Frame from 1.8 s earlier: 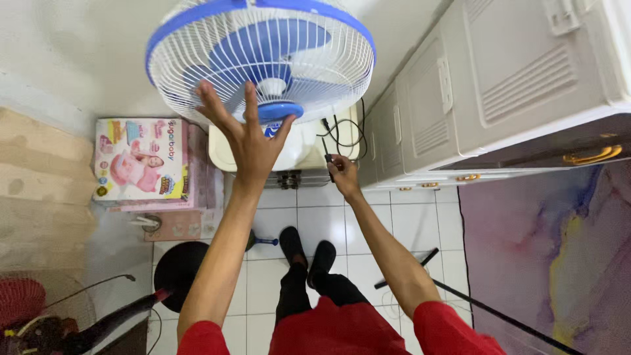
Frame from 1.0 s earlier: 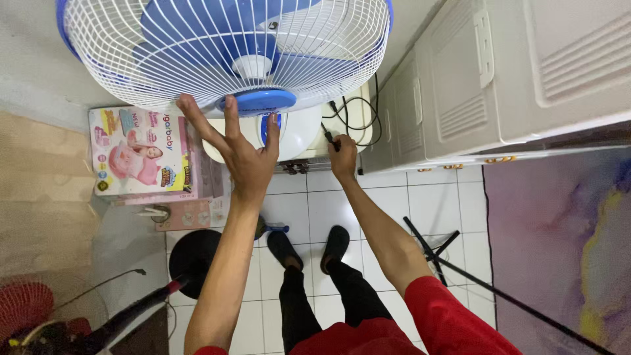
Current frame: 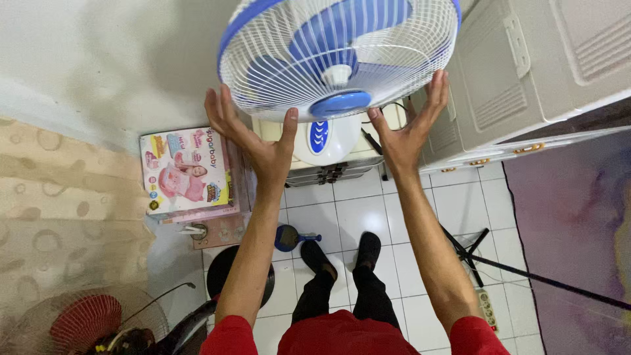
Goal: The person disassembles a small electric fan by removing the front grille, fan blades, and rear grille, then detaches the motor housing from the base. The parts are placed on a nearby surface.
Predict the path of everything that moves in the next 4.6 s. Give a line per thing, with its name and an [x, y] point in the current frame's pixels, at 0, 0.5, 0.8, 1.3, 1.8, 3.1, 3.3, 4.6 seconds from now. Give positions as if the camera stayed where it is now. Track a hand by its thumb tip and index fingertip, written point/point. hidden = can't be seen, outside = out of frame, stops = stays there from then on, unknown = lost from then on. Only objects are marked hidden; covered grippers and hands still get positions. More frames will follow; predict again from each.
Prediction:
white front grille with blue center: [339, 71] [346, 60] [343, 63] [354, 87] [366, 122] [292, 209] [244, 211] [205, 170]
left hand: [295, 112]/[224, 90] [297, 109]/[224, 90] [300, 110]/[230, 94] [295, 130]/[243, 112] [272, 159]/[239, 134] [252, 251]/[236, 236] [221, 264]/[204, 251] [211, 210]/[194, 208]
right hand: [367, 108]/[439, 73] [382, 92]/[455, 50] [388, 92]/[456, 54] [425, 95]/[465, 66] [463, 124]/[475, 97] [354, 221]/[370, 182] [312, 230]/[328, 200] [250, 182]/[257, 163]

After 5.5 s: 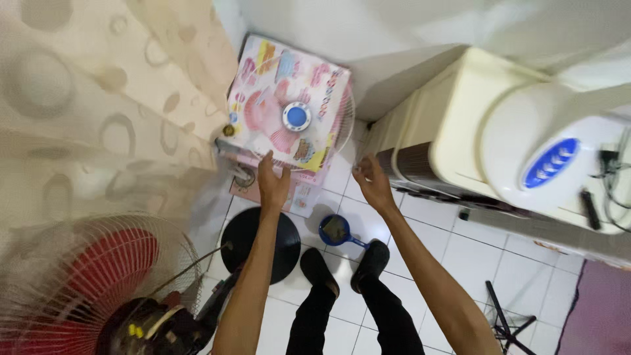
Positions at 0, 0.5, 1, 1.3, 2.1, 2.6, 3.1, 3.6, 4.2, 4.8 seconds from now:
blue plastic rim ring: outside outside outside outside outside outside outside outside outside [445, 132]
left hand: [287, 168]/[271, 153] [402, 188]/[393, 160] outside unknown
right hand: [354, 171]/[365, 152] [477, 232]/[488, 205] outside outside unknown

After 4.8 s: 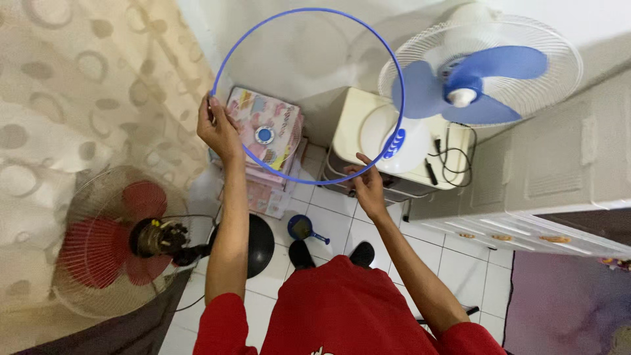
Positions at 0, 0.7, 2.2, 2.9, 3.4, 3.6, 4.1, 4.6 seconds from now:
blue plastic rim ring: [308, 97] [265, 99] [272, 123] stops
white blade cap nut: [460, 98] [460, 98] [460, 98] [460, 98] [460, 98] [460, 98] [460, 98] [447, 98]
blue three-blade propeller: [463, 86] [463, 86] [463, 86] [463, 86] [463, 86] [463, 86] [463, 86] [445, 88]
left hand: [214, 99]/[214, 91] [225, 147]/[217, 140] [253, 150]/[238, 146] [276, 128]/[261, 113] [302, 119]/[290, 92] [324, 118]/[317, 86] [415, 113]/[418, 80] [444, 86]/[442, 78]
right hand: [355, 174]/[359, 154] [314, 127]/[318, 116] [304, 133]/[309, 126] [300, 126]/[305, 110] [327, 119]/[336, 97] [350, 120]/[364, 97] [436, 115]/[449, 106] [457, 98]/[437, 107]

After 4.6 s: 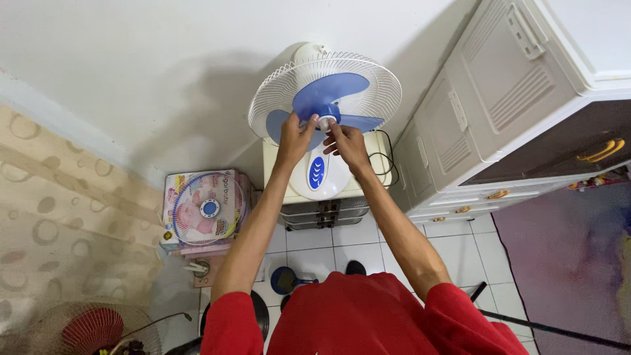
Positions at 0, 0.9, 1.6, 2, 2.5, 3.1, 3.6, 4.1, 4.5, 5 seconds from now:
left hand: [316, 116]/[312, 110] [317, 119]/[316, 116] [318, 119]/[317, 120] [317, 119]/[318, 122] [310, 119]/[311, 120] [310, 119]/[311, 120] [308, 118]/[311, 119] [308, 119]/[310, 119] [307, 118]/[301, 109] [297, 117]/[289, 92]
right hand: [333, 121]/[325, 134] [323, 122]/[329, 137] [326, 121]/[335, 132] [338, 120]/[334, 138] [324, 132]/[333, 121] [322, 136]/[335, 124] [333, 122]/[330, 135] [325, 124]/[336, 129] [326, 131]/[340, 125] [324, 129]/[336, 131]

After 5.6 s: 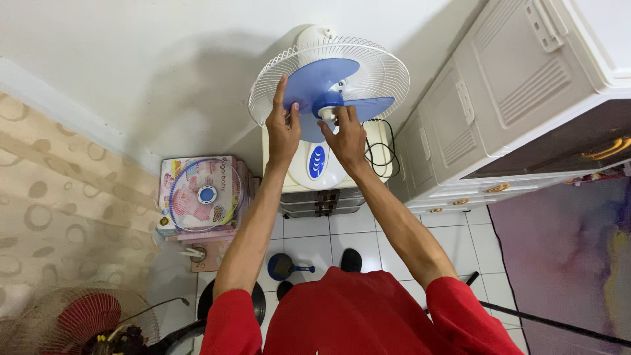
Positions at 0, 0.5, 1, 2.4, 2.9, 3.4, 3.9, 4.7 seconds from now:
right hand: [319, 122]/[334, 112] [337, 107]/[324, 127] [323, 120]/[328, 109] [317, 124]/[336, 112] [335, 104]/[325, 128] [323, 115]/[336, 118] [319, 124]/[333, 107] [343, 114]/[343, 119]

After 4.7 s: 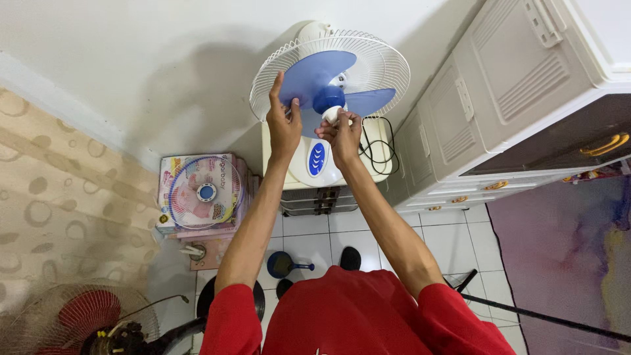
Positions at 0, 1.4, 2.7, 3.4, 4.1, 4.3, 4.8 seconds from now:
white blade cap nut: [333, 115] [281, 168] [276, 171] stops
left hand: [295, 100]/[279, 72] [292, 177]/[285, 169] [284, 186]/[282, 177] [316, 184]/[312, 171] [319, 168]/[315, 160] [312, 145]/[306, 143] [301, 72]/[295, 39]
right hand: [342, 109]/[342, 114] [297, 183]/[299, 168] [287, 185]/[289, 180] [316, 194]/[312, 171] [328, 166]/[333, 149] [336, 136]/[358, 112] [321, 110]/[352, 89]

